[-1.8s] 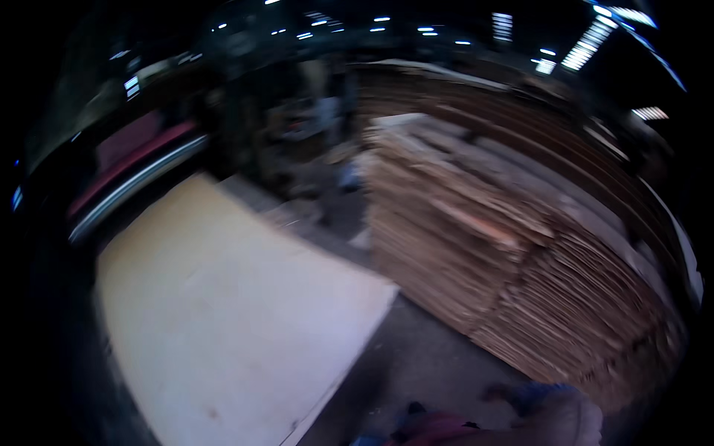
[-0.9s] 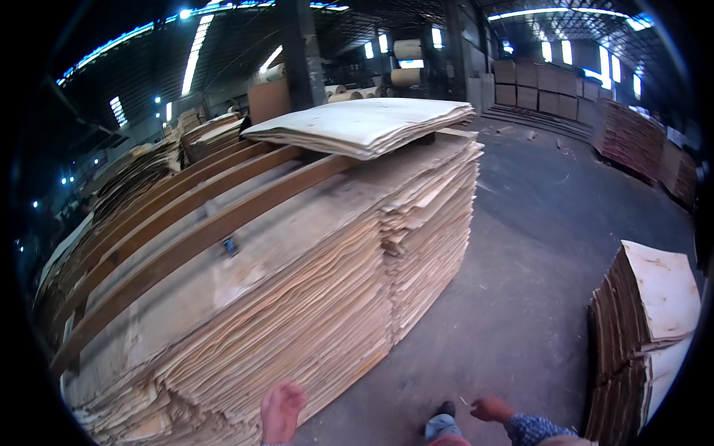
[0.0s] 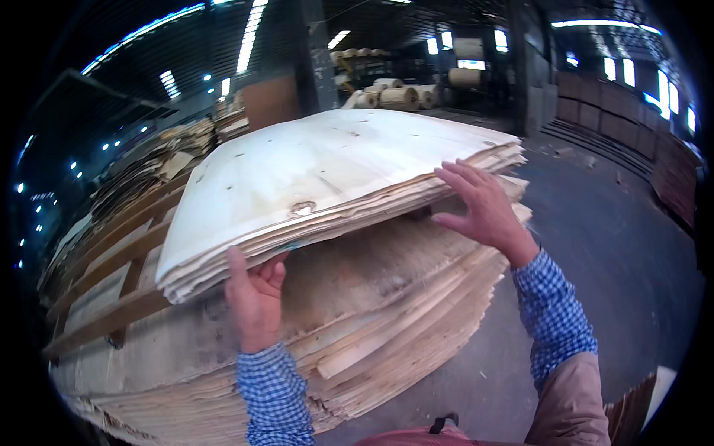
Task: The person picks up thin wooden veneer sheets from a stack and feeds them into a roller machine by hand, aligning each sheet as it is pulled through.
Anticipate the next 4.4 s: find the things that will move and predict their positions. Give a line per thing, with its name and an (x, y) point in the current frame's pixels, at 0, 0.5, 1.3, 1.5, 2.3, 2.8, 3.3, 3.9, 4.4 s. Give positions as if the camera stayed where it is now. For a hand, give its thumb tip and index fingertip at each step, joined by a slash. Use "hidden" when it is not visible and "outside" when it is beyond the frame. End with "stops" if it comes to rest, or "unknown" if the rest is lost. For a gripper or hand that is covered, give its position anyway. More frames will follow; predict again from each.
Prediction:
bundle of knotty veneer sheets: (335, 165) (318, 186) (312, 170) (316, 171) (428, 301) (377, 246) (377, 249) (374, 367) hidden
left hand: (230, 250)/(249, 236) (242, 313)/(265, 297) (261, 214)/(266, 203) (288, 231)/(287, 219) outside (258, 441)/(261, 435) (254, 440)/(245, 426) outside unknown
right hand: (440, 215)/(441, 176) (423, 215)/(418, 180) (421, 186)/(412, 167) (426, 196)/(418, 189) (560, 394)/(557, 379) (522, 210)/(521, 194) (519, 211)/(511, 213) (566, 301)/(558, 290) unknown

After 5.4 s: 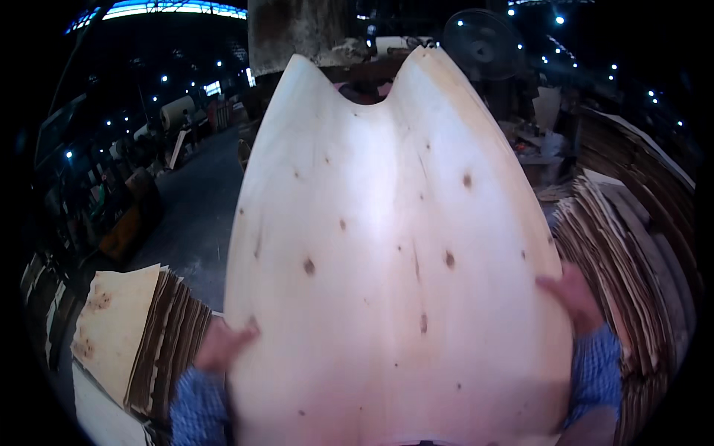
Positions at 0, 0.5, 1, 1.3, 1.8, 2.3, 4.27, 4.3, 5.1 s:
bundle of knotty veneer sheets: (385, 268) (375, 233) (475, 268) stops
left hand: (255, 325)/(254, 320) (259, 294)/(255, 301) (425, 337)/(430, 331) unknown
right hand: (539, 276)/(536, 269) (485, 257)/(497, 261) (472, 373)/(485, 352) unknown

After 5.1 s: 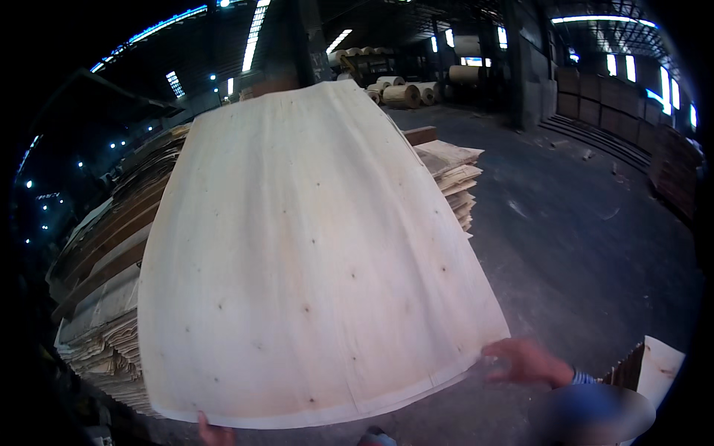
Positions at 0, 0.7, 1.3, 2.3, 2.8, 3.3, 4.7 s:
streaked veneer sheet with taped edge: (307, 251) (295, 218) (278, 282) hidden hidden hidden hidden
left hand: (190, 411)/(194, 397) outside/(287, 437) outside unknown
right hand: (492, 368)/(491, 344) (441, 249)/(435, 252) (457, 264)/(446, 250) (125, 388)/(121, 377) unknown

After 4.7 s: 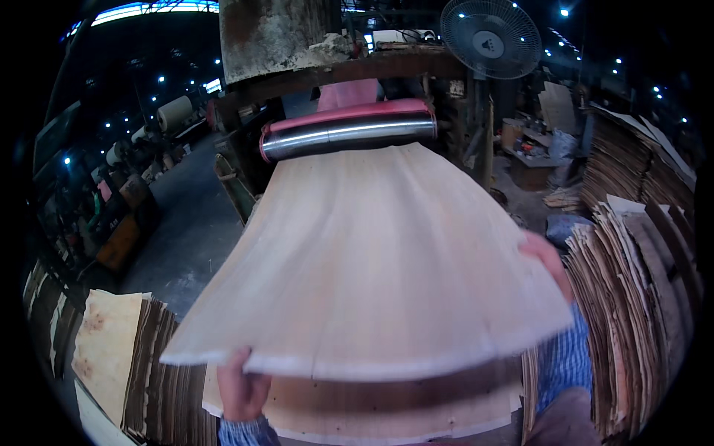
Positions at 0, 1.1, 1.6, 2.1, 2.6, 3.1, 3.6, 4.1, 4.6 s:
streaked veneer sheet with taped edge: (363, 262) (353, 165) (353, 165) hidden hidden hidden hidden hidden hidden
veneer sheet with green mark: (368, 407) (375, 295) (353, 301) (368, 307) (338, 186) (345, 170) (345, 170) hidden hidden
pale veneer sheet: hidden hidden hidden hidden (357, 295) (357, 295) (360, 295) (348, 294) (349, 184)
left hand: (244, 350)/(243, 329) (308, 371)/(328, 366) (253, 410)/(262, 396) (218, 369)/(220, 357) (275, 242)/(278, 242) (315, 264)/(319, 269) (303, 436)/(337, 442) (267, 413)/(260, 384) (220, 235)/(237, 220)
right hand: (519, 247)/(499, 232) (496, 368)/(494, 358) (505, 366)/(497, 357) (570, 319)/(553, 306) (488, 227)/(485, 228) (490, 373)/(503, 355) (501, 338)/(490, 330) (524, 336)/(505, 326) (545, 174)/(522, 174)

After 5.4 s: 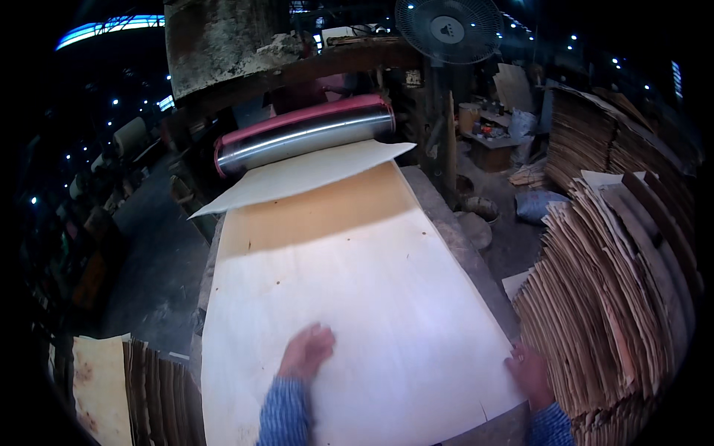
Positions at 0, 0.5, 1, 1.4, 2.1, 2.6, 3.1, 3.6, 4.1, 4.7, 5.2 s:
pale veneer sheet: (346, 301) (344, 327) (340, 325) (314, 220) (306, 183) (306, 183) hidden hidden hidden hidden hidden
pale veneer sheet with long crack: hidden hidden hidden (347, 321) (347, 321) (338, 322) (330, 317) (307, 235) (318, 201) (299, 179) hidden
pale veneer sheet with brown streak: hidden hidden hidden hidden hidden hidden hidden (345, 357) (345, 357) (332, 332) (335, 326)
left hand: (308, 329)/(316, 326) outside/(295, 429) outside/(259, 425) (197, 293)/(207, 274) (297, 280)/(307, 283) outside (278, 440)/(277, 424) (216, 299)/(217, 293) (278, 252)/(287, 257) outside (279, 444)/(275, 429)
right hand: (505, 366)/(511, 351) (514, 326)/(497, 319) (520, 329)/(497, 313) (526, 183)/(499, 181) (494, 370)/(503, 353) (493, 324)/(477, 315) (505, 329)/(487, 322) (501, 222)/(484, 219) (485, 380)/(493, 362) (488, 330)/(470, 322) (497, 335)/(485, 327)

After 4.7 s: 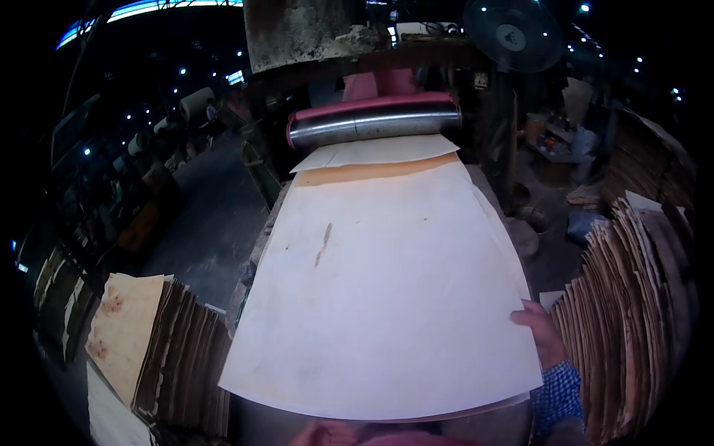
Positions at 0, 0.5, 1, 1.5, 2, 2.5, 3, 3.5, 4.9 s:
pale veneer sheet with brown streak: (379, 279) (383, 273) (362, 186) (382, 175) (389, 149) (389, 149) hidden hidden hidden
pale veneer sheet with taped edge: hidden hidden (387, 304) (387, 304) (396, 284) (381, 271) (377, 225) (381, 181) (389, 140)
pale veneer sheet: hidden hidden hidden hidden hidden hidden (379, 359) (379, 359) (383, 268)
left hand: (314, 422)/(332, 416) (293, 390)/(293, 377) (280, 233)/(285, 222) (337, 222)/(343, 225) (315, 406)/(334, 407) (304, 391)/(307, 379) (288, 294)/(293, 290) (340, 215)/(344, 217) (275, 376)/(274, 359)
right hand: (513, 317)/(500, 308) (521, 328)/(512, 319) (555, 176)/(549, 177) (497, 373)/(506, 357) (500, 340)/(492, 337) (515, 332)/(508, 325) (542, 234)/(533, 231) (493, 363)/(501, 348) (531, 305)/(523, 291)

